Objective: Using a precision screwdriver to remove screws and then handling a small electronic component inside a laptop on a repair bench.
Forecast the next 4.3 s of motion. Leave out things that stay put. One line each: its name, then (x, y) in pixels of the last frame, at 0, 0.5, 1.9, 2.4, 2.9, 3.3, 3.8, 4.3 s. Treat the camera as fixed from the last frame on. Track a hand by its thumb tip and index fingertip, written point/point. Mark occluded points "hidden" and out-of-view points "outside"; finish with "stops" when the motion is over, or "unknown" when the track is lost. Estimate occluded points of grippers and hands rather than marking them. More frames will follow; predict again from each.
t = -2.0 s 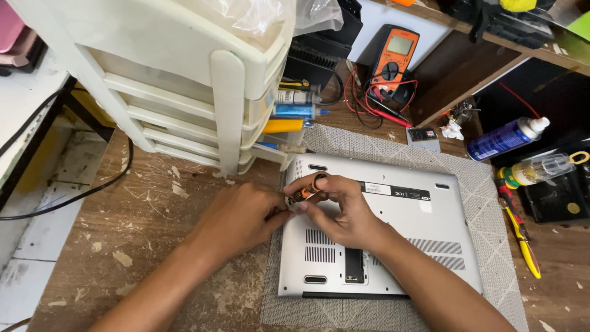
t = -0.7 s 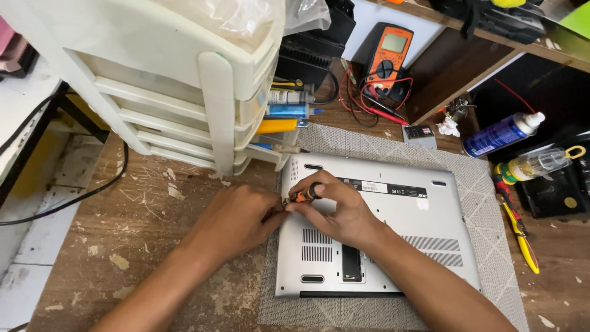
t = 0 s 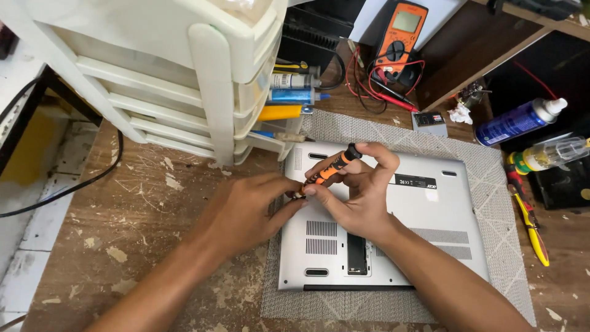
orange and black precision screwdriver: (327, 171) (332, 170) (346, 160) (348, 154) stops
left hand: (298, 205)/(302, 189) (298, 207)/(305, 189) (292, 189)/(300, 183) (290, 191)/(297, 186) (290, 187)/(301, 184) (287, 185)/(301, 181) (289, 186)/(301, 177) (298, 208)/(315, 171)
right hand: (311, 188)/(357, 149) (317, 184)/(363, 143) (335, 164)/(381, 123) (340, 161)/(377, 126) (339, 161)/(376, 127) (339, 160)/(375, 127) (337, 163)/(372, 135) (347, 149)/(371, 113)

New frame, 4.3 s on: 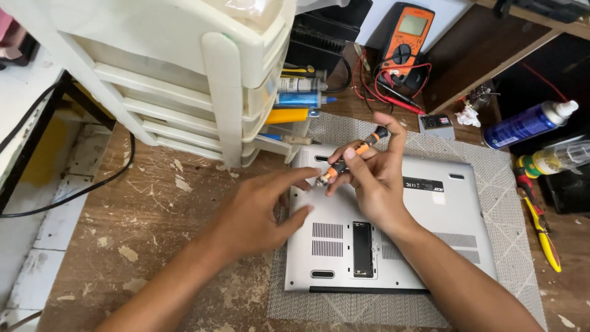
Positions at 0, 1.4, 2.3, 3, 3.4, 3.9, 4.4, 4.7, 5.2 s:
orange and black precision screwdriver: (349, 157) (359, 187) stops
black RAM module with white label: (436, 121) (436, 121) (430, 120) (453, 182) (426, 209) (415, 224) (458, 226) (466, 234) (457, 233)
left hand: (303, 210)/(321, 173) (414, 227)/(416, 222) (464, 188)/(445, 160) (438, 210)/(448, 185) (389, 203)/(399, 200) (429, 241)/(424, 206) (464, 218)/(462, 226) (468, 222)/(471, 237) (470, 223)/(476, 230)
right hand: (352, 151)/(376, 116) (427, 183)/(424, 171) (443, 133)/(435, 122) (461, 193)/(464, 164) (433, 222)/(430, 197) (424, 234)/(419, 220) (469, 222)/(459, 225) (470, 228)/(462, 235) (463, 244)/(460, 234)

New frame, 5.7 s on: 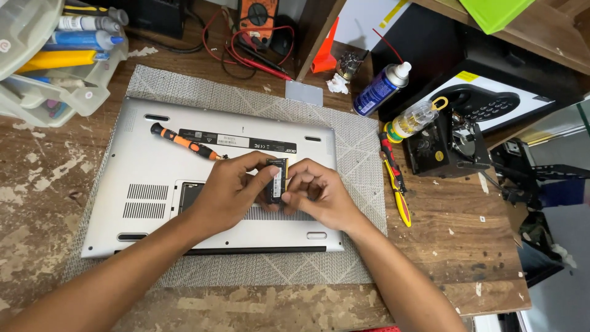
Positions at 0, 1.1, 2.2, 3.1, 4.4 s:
black RAM module with white label: (277, 181) (270, 185) (279, 198) (282, 211) (277, 192)
yellow-handled pry tool: (398, 195) hidden (321, 186) (325, 192) (329, 185)
left hand: (271, 175)/(281, 174) (270, 186)/(277, 173) (283, 194)/(294, 184) (282, 216)/(293, 213) (280, 189)/(291, 183)
right hand: (286, 199)/(283, 181) (383, 175)/(390, 165) (302, 180)/(307, 189) (301, 185)/(308, 195) (306, 176)/(319, 189)

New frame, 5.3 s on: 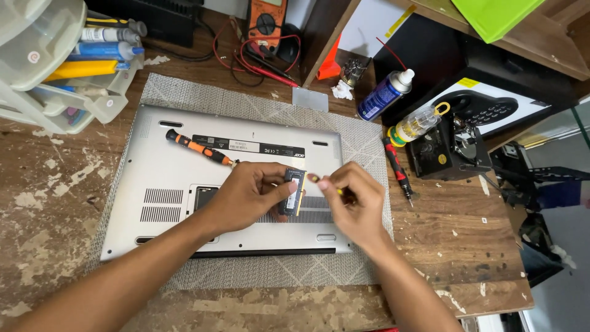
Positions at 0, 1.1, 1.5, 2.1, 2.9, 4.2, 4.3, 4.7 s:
black RAM module with white label: (292, 192) (294, 193) (291, 189) (293, 187) (289, 178) (286, 174) (286, 177) (287, 179)
yellow-handled pry tool: (339, 191) (345, 180) (335, 182) (324, 197) (335, 187) (336, 187) (337, 190) (328, 193)
left hand: (292, 190)/(301, 182) (295, 191)/(304, 181) (294, 192)/(298, 183) (296, 192)/(289, 185) (290, 184)/(280, 179) (285, 182)/(275, 176) (286, 181)/(276, 176) (288, 185)/(278, 180)
right hand: (320, 179)/(327, 195) (326, 166)/(334, 183) (319, 172)/(326, 186) (308, 188)/(311, 197) (319, 177)/(327, 190) (320, 174)/(325, 188) (319, 177)/(325, 190) (311, 182)/(316, 194)

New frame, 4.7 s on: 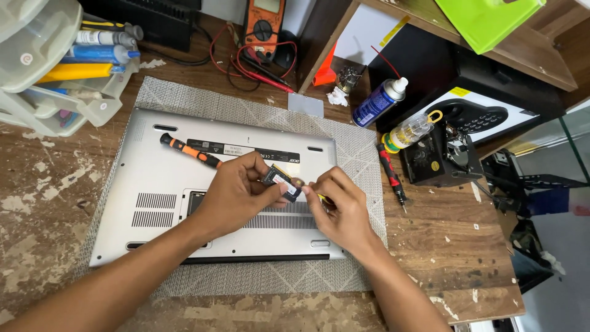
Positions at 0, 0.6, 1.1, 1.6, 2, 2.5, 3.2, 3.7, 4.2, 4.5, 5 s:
black RAM module with white label: (282, 184) (285, 189) (288, 198) (289, 207) (281, 183) (278, 181) (275, 173) (286, 194) (292, 212) (288, 199) (287, 199)
left hand: (282, 189)/(273, 185) (286, 196)/(279, 189) (289, 207)/(282, 199) (289, 213)/(286, 203) (280, 190)/(276, 182) (280, 187)/(274, 179) (277, 178)/(267, 173) (289, 204)/(283, 194) (293, 219)/(289, 207) (287, 207)/(285, 195) (288, 205)/(285, 195)
right hand: (306, 187)/(311, 198) (303, 193)/(309, 204) (307, 183)/(314, 197) (298, 195)/(303, 208) (315, 183)/(320, 199) (301, 188)/(307, 200) (306, 187)/(312, 200) (298, 192)/(306, 205) (307, 188)/(311, 199) (305, 191)/(306, 202) (302, 190)/(307, 202)

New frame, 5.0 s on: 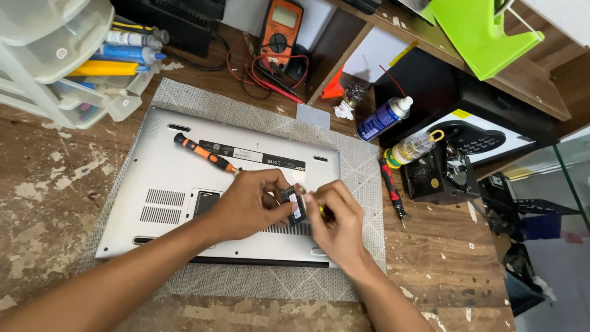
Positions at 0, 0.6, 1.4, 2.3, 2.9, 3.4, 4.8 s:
black RAM module with white label: (294, 205) (291, 197) (285, 182) (282, 176) (282, 179) stops
yellow-handled pry tool: (323, 209) (322, 211) (334, 199) (319, 217) (325, 207) (321, 210) (316, 212)
left hand: (294, 210)/(292, 201) (292, 202)/(290, 196) (285, 184)/(280, 181) (279, 179)/(271, 175) (282, 181)/(273, 176) (279, 179)/(272, 176) (286, 185)/(279, 174)
right hand: (307, 197)/(312, 209) (306, 198)/(311, 211) (319, 186)/(324, 198) (303, 210)/(306, 217) (309, 195)/(313, 205) (305, 202)/(309, 209) (302, 203)/(306, 210)

